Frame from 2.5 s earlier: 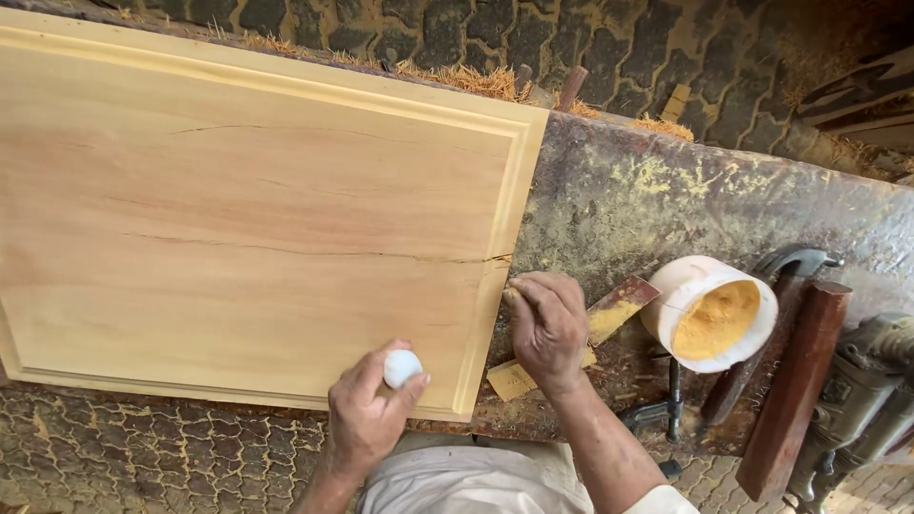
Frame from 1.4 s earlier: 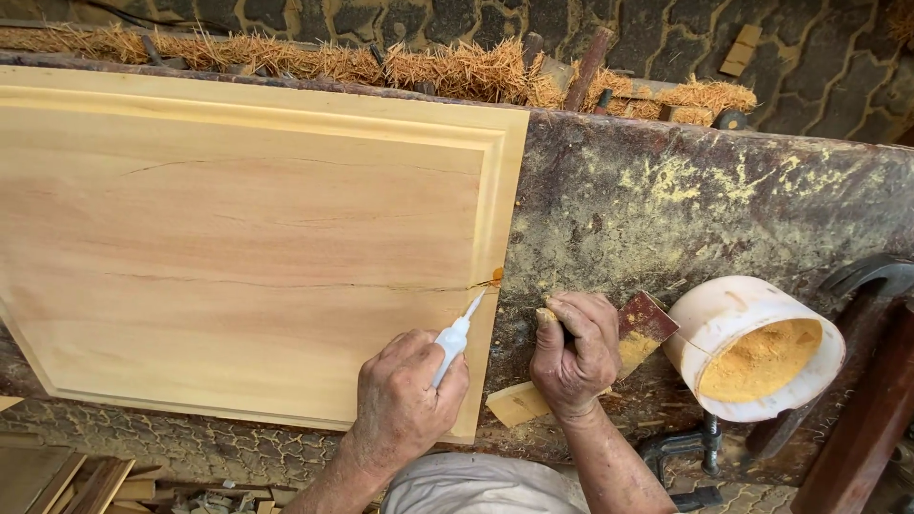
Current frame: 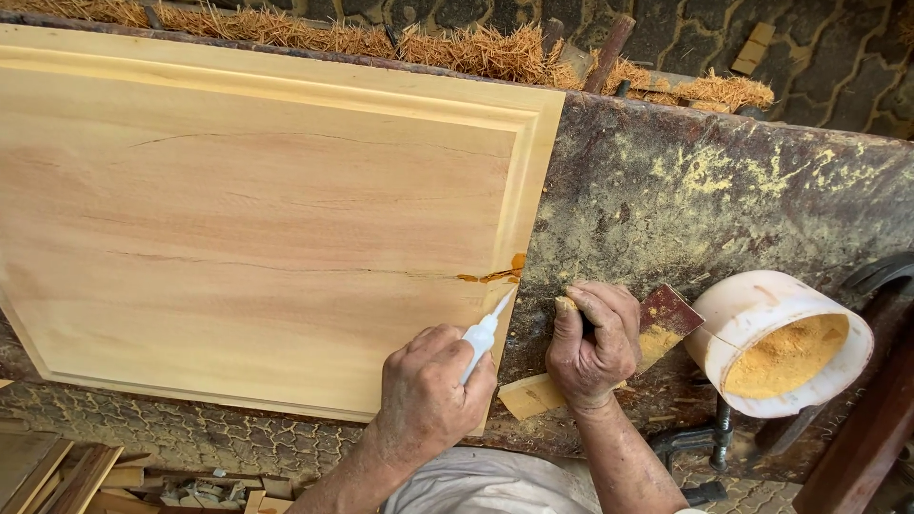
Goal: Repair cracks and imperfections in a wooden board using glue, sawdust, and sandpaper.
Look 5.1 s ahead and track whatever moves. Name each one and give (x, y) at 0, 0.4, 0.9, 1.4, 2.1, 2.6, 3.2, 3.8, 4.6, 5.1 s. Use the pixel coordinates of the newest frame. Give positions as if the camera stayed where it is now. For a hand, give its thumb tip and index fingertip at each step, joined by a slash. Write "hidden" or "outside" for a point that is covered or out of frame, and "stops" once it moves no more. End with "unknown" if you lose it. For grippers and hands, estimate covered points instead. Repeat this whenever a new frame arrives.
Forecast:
small white glue bottle: (478, 341) (461, 351) (461, 340) (400, 365) (360, 328) (364, 322) (364, 324) (364, 294) (405, 281) (402, 272)
dark red folded sandpaper: (661, 326) (661, 326) (661, 326) (661, 326) (661, 326) (661, 326) (606, 322) (542, 301) (543, 265) (521, 305)
left hand: (486, 355)/(470, 359) (467, 363)/(452, 370) (470, 354)/(455, 359) (413, 376)/(407, 371) (376, 334)/(359, 343) (381, 332)/(363, 340) (381, 331)/(363, 345) (385, 303)/(364, 298) (422, 288)/(398, 286) (421, 289)/(395, 294)
right hand: (561, 295)/(573, 291) (562, 293)/(572, 289) (559, 294)/(571, 289) (508, 316)/(513, 286) (770, 378)/(795, 374) (519, 354)/(526, 329) (582, 348)/(592, 353) (535, 306)/(539, 304) (519, 251)/(541, 267) (511, 294)/(532, 289)

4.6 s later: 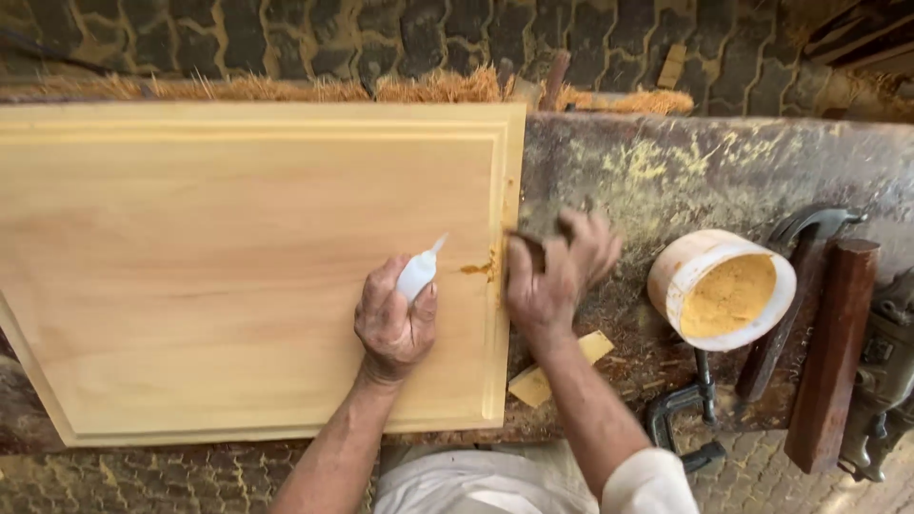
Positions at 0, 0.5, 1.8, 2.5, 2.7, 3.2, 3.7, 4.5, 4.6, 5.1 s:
small white glue bottle: (417, 274) (414, 266) (420, 268) (422, 261) (422, 268) (419, 263) (420, 268) (423, 267) (423, 263) (432, 303)
dark red folded sandpaper: (530, 253) (515, 291) (526, 275) (516, 230) (510, 280) (500, 218) (485, 279) (517, 272) (516, 227) (525, 269)
left hand: (433, 277)/(412, 280) (432, 278)/(409, 286) (436, 274)/(413, 282) (436, 274)/(413, 283) (436, 274)/(415, 278) (435, 274)/(414, 275) (435, 275)/(414, 268) (437, 274)/(416, 277) (437, 275)/(415, 282) (448, 313)/(430, 307)
right hand: (509, 239)/(529, 251) (508, 276)/(525, 270) (505, 261)/(526, 268) (498, 240)/(520, 250) (493, 261)/(513, 272) (485, 222)/(509, 230) (467, 258)/(493, 266) (496, 253)/(518, 259) (498, 227)/(520, 233) (506, 252)/(531, 256)

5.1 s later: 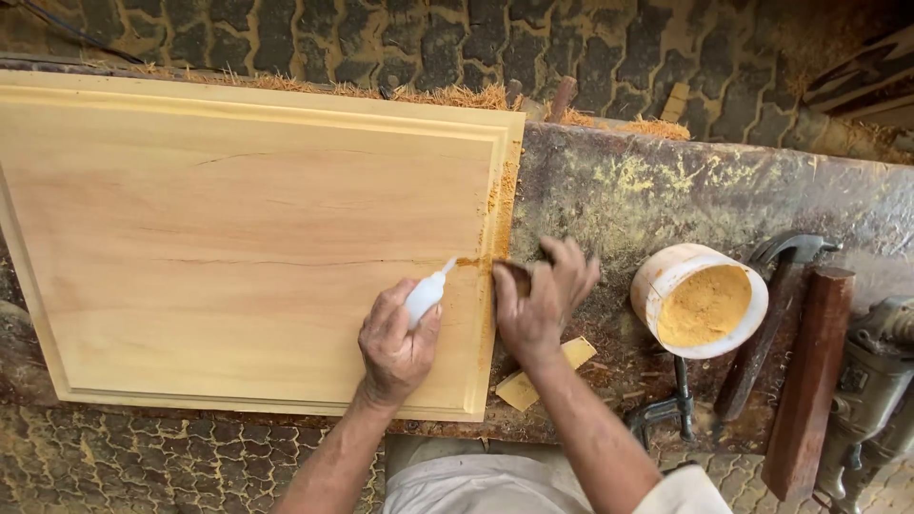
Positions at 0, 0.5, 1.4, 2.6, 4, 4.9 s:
small white glue bottle: (424, 296) (440, 329) (470, 315) (448, 318) (422, 320) (345, 322)
dark red folded sandpaper: (516, 277) (519, 268) (508, 322) stops
left hand: (439, 306)/(422, 299) (453, 339)/(436, 334) (480, 323)/(470, 318) (456, 327)/(449, 317) (430, 328)/(422, 317) (356, 329)/(348, 326)
right hand: (499, 257)/(522, 263) (498, 264)/(523, 271) (493, 319)/(518, 314) (493, 318)/(517, 312) (491, 318)/(515, 311) (486, 317)/(513, 313)

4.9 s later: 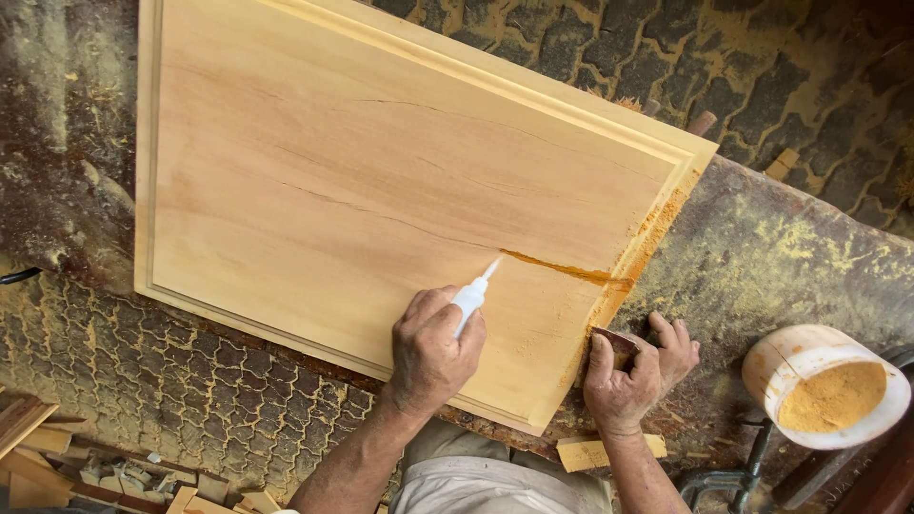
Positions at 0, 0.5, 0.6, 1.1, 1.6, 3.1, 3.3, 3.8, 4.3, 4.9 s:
small white glue bottle: (467, 301) (379, 282) (352, 274) (328, 259) (274, 248) (378, 156) (407, 154) (501, 173) (591, 194) (550, 201)
left hand: (476, 312)/(469, 306) (385, 291)/(379, 276) (360, 282)/(351, 271) (334, 268)/(322, 276) (281, 255)/(272, 248) (385, 165)/(379, 149) (413, 165)/(410, 147) (504, 186)/(504, 172) (589, 210)/(592, 196) (554, 219)/(554, 207)

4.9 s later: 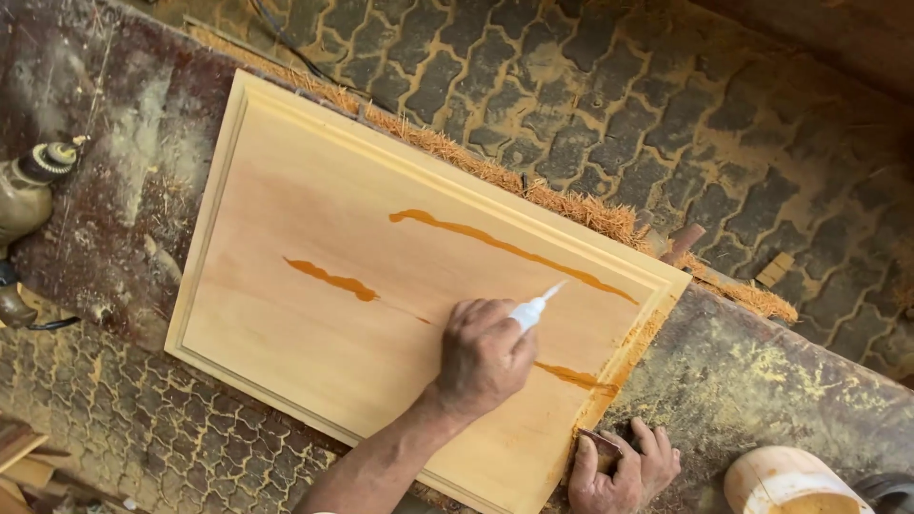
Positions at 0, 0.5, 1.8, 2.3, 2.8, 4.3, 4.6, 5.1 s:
small white glue bottle: (526, 314) (416, 320) (288, 317) (286, 293) (275, 323) (483, 467) (512, 481) (482, 480)
dark red folded sandpaper: (603, 448) (601, 449) hidden hidden (600, 447) (618, 469) (623, 475) (599, 491)
left hand: (528, 330)/(529, 320) (424, 329)/(417, 319) (295, 325)/(285, 325) (294, 300)/(285, 309) (281, 326)/(276, 333) (488, 478)/(482, 472) (518, 497)/(507, 488) (489, 488)/(481, 481)

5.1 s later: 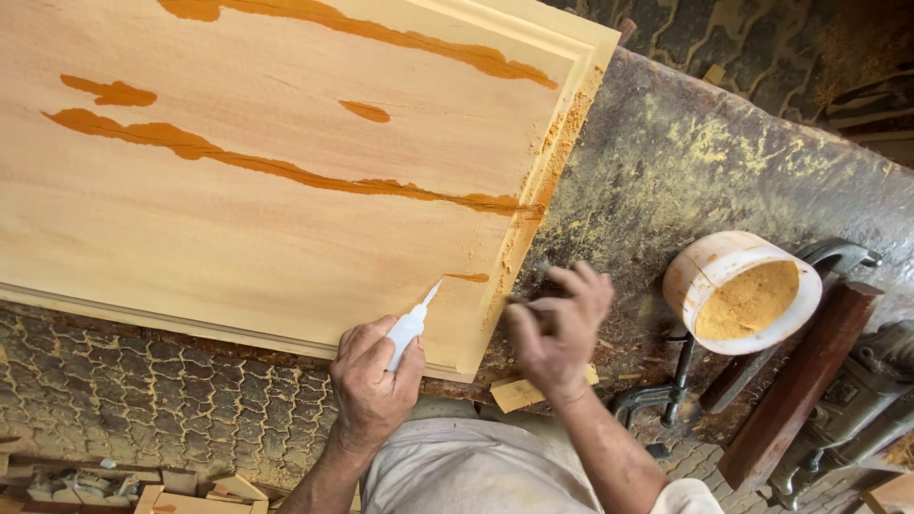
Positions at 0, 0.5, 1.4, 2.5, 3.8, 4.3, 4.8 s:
small white glue bottle: (404, 334) (446, 345) (467, 332) (414, 290) (417, 295) (417, 296) (425, 293)
dark red folded sandpaper: (534, 314) (515, 315) (576, 276) (517, 324) (541, 256) (570, 159) (534, 251)
left hand: (414, 339)/(403, 335) (457, 352)/(443, 353) (477, 341)/(465, 341) (429, 293)/(409, 294) (431, 306)/(411, 303) (432, 304)/(412, 309) (437, 302)/(416, 302)
right hand: (510, 303)/(535, 302) (497, 291)/(523, 299) (553, 263)/(582, 264) (498, 308)/(519, 312) (518, 241)/(534, 256) (556, 139)/(589, 147) (507, 234)/(531, 242)

